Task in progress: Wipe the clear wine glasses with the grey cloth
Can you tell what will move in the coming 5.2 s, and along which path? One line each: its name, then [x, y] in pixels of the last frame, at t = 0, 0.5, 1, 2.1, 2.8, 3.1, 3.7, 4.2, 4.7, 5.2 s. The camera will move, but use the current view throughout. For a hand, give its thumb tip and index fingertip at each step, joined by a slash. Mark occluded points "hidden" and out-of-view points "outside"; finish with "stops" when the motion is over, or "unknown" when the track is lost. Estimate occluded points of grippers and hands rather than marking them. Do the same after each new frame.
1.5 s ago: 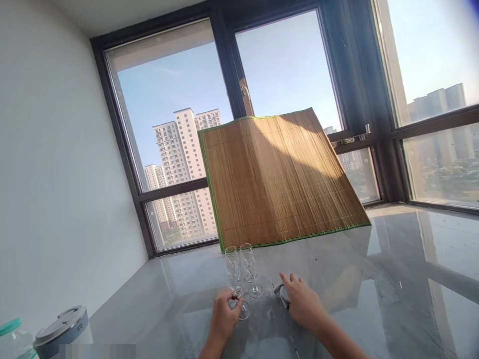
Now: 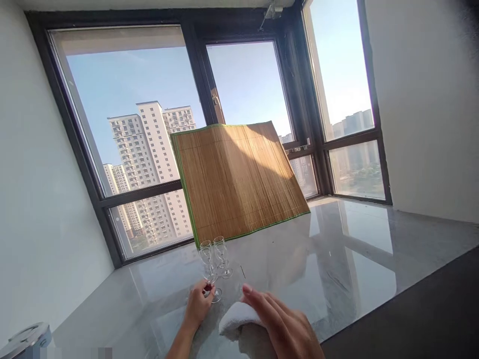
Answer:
grey cloth: [241, 323] [243, 319] [252, 277] [251, 259] [253, 254] [250, 260] [250, 262] [265, 255] [265, 252] [264, 245]
clear wine glass: [210, 275] [215, 275] [250, 261] [237, 262] [243, 259] [242, 264] [245, 251] [261, 243] [259, 241] [256, 240]
clear wine glass: [209, 267] [209, 267] [209, 267] [209, 267] [209, 267] [209, 267] [209, 267] [209, 267] [208, 264] [199, 256]
left hand: [214, 287]/[213, 292] [220, 289]/[219, 292] [243, 279]/[250, 273] [231, 276]/[235, 267] [234, 273]/[237, 275] [240, 267]/[239, 264] [231, 265]/[236, 264] [204, 267]/[192, 262] [211, 266]/[203, 264] [208, 261]/[203, 257]
right hand: [251, 337]/[249, 283] [249, 331]/[245, 279] [269, 292]/[252, 268] [253, 258]/[247, 249] [253, 250]/[252, 241] [248, 258]/[250, 245] [249, 266]/[248, 252] [265, 251]/[266, 242] [267, 249]/[268, 241] [264, 244]/[267, 234]

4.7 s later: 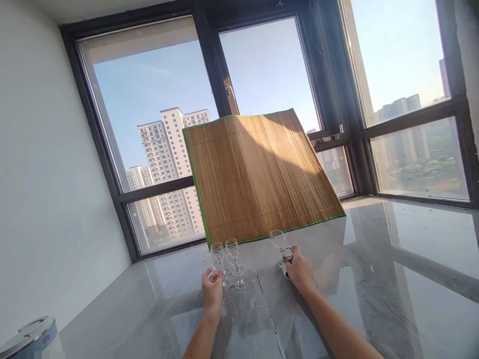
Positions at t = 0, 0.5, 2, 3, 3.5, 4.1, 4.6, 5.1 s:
grey cloth: [287, 260] [285, 253] [265, 261] [271, 280] [269, 284] [282, 276] [286, 274] [252, 281]
clear wine glass: [218, 270] [206, 261] [255, 258] [248, 266] [268, 257] [281, 253] [281, 251] [283, 250]
clear wine glass: [237, 268] [237, 268] [237, 268] [237, 268] [237, 268] [234, 267] [237, 270] [245, 275]
left hand: [222, 272]/[213, 268] [217, 266]/[212, 261] [243, 280]/[246, 263] [253, 275]/[254, 272] [241, 272]/[249, 277] [235, 273]/[230, 269] [245, 276]/[241, 273] [244, 282]/[248, 286]
right hand: [289, 257]/[290, 247] [285, 252]/[290, 239] [268, 258]/[268, 243] [265, 263]/[265, 251] [271, 273]/[269, 254] [288, 266]/[289, 248] [290, 261]/[296, 245] [259, 283]/[249, 261]

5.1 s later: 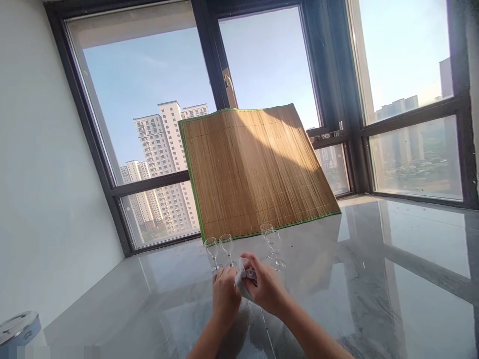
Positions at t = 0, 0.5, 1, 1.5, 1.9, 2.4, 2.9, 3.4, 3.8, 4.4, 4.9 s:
grey cloth: [245, 277] [265, 268] [266, 273] [263, 274] [247, 288] [240, 300] [250, 289] [269, 286] [258, 301] [251, 285] [244, 268]
clear wine glass: [238, 271] [246, 266] [248, 268] [252, 271] [250, 265] [253, 262] [271, 261] [294, 256] [296, 261] stops
clear wine glass: [212, 251] [212, 251] [212, 251] [212, 251] [212, 251] [212, 251] [212, 251] [212, 251] [212, 251] [216, 259] [238, 269]
left hand: [236, 278]/[241, 282] [235, 277]/[240, 276] [240, 280]/[244, 283] [246, 281]/[246, 273] [221, 274]/[225, 269] [226, 280]/[224, 272] [226, 280]/[225, 273] [226, 279]/[225, 274] [218, 272]/[205, 261] [222, 269]/[223, 273] [233, 277]/[238, 281]
right hand: [251, 280]/[242, 257] [266, 263]/[261, 250] [259, 255]/[258, 243] [256, 258]/[259, 250] [248, 281]/[244, 276] [236, 307]/[244, 293] [248, 296]/[258, 282] [270, 292]/[277, 279] [260, 292]/[251, 280] [258, 294]/[254, 287] [254, 274]/[245, 270]

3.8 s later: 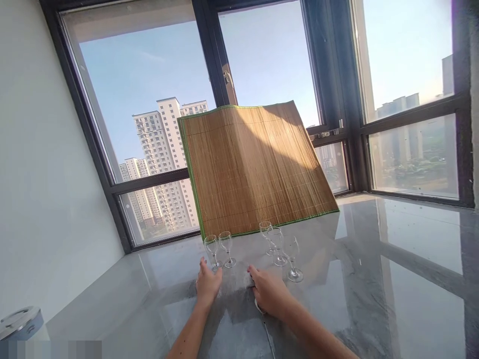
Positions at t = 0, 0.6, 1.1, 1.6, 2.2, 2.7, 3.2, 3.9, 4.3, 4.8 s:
grey cloth: [256, 295] [249, 280] [243, 264] [258, 266] [256, 254] [253, 292] [249, 274] [244, 286] [245, 279] [254, 266]
clear wine glass: [212, 249] [216, 255] [237, 265] [244, 259] [247, 261] hidden hidden [244, 255] [246, 251] [255, 241]
left hand: [217, 267]/[204, 257] [221, 264]/[222, 268] [231, 272]/[237, 276] [233, 265]/[237, 263] [237, 273]/[241, 278] unknown
right hand: [258, 287]/[249, 275] [256, 289]/[252, 282] [252, 270]/[243, 266] [259, 259]/[259, 253] [261, 261]/[252, 252] [255, 296]/[252, 294] [250, 265]/[248, 261] [246, 299]/[247, 288] [245, 286]/[248, 279] [254, 270]/[256, 266]

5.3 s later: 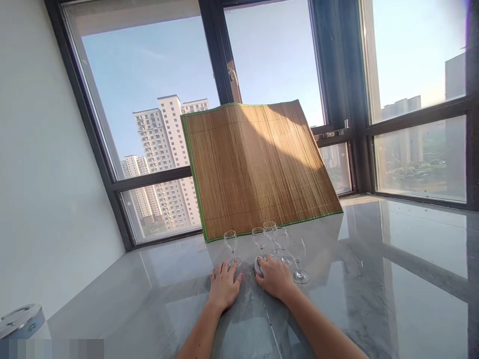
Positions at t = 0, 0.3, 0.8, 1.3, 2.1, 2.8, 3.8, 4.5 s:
grey cloth: [258, 267] [258, 270] [256, 275] [244, 275] [259, 269] [339, 235] [317, 245] [301, 260]
clear wine glass: [231, 245] [231, 245] [227, 254] [238, 269] [247, 266] [252, 265] [269, 260] [269, 256]
left hand: [240, 274]/[237, 263] [240, 273]/[239, 267] [224, 261]/[221, 256] [238, 272]/[244, 275] [236, 269]/[243, 270] [256, 273]/[252, 264] [268, 294]/[269, 276] [270, 290]/[268, 274]
right hand: [260, 273]/[261, 267] [264, 277]/[260, 270] [262, 289]/[254, 267] [252, 282]/[239, 265] [259, 271]/[255, 251] [332, 233]/[343, 228] [318, 248]/[320, 238] [305, 259]/[305, 246]

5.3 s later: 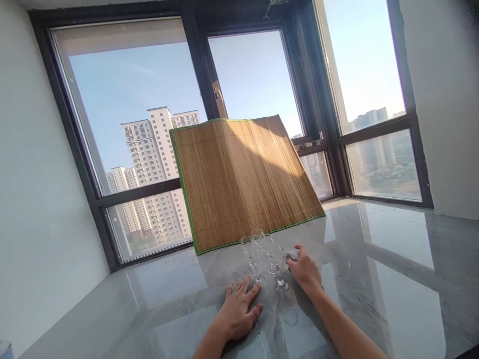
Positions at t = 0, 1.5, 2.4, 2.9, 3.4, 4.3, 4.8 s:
grey cloth: [293, 256] [289, 262] [289, 266] [279, 269] [264, 285] [268, 282] [240, 303]
clear wine glass: [270, 251] [270, 251] [270, 251] [270, 251] [270, 251] [263, 253] [231, 273]
clear wine glass: [278, 265] [278, 265] [278, 265] [271, 268] [245, 287] [209, 273] [209, 271]
clear wine glass: [257, 264] [246, 269] [208, 264] stops
left hand: [262, 306]/[262, 285] [263, 312]/[261, 286] [225, 284]/[222, 277] [260, 302]/[259, 284] [250, 288]/[249, 285] [217, 285]/[214, 280] [216, 287]/[216, 276]
right hand: [293, 259]/[296, 247] [289, 264]/[289, 251] [289, 267]/[287, 256] [280, 272]/[278, 266] [266, 287]/[259, 279] [274, 297]/[261, 275] [252, 319]/[232, 294]

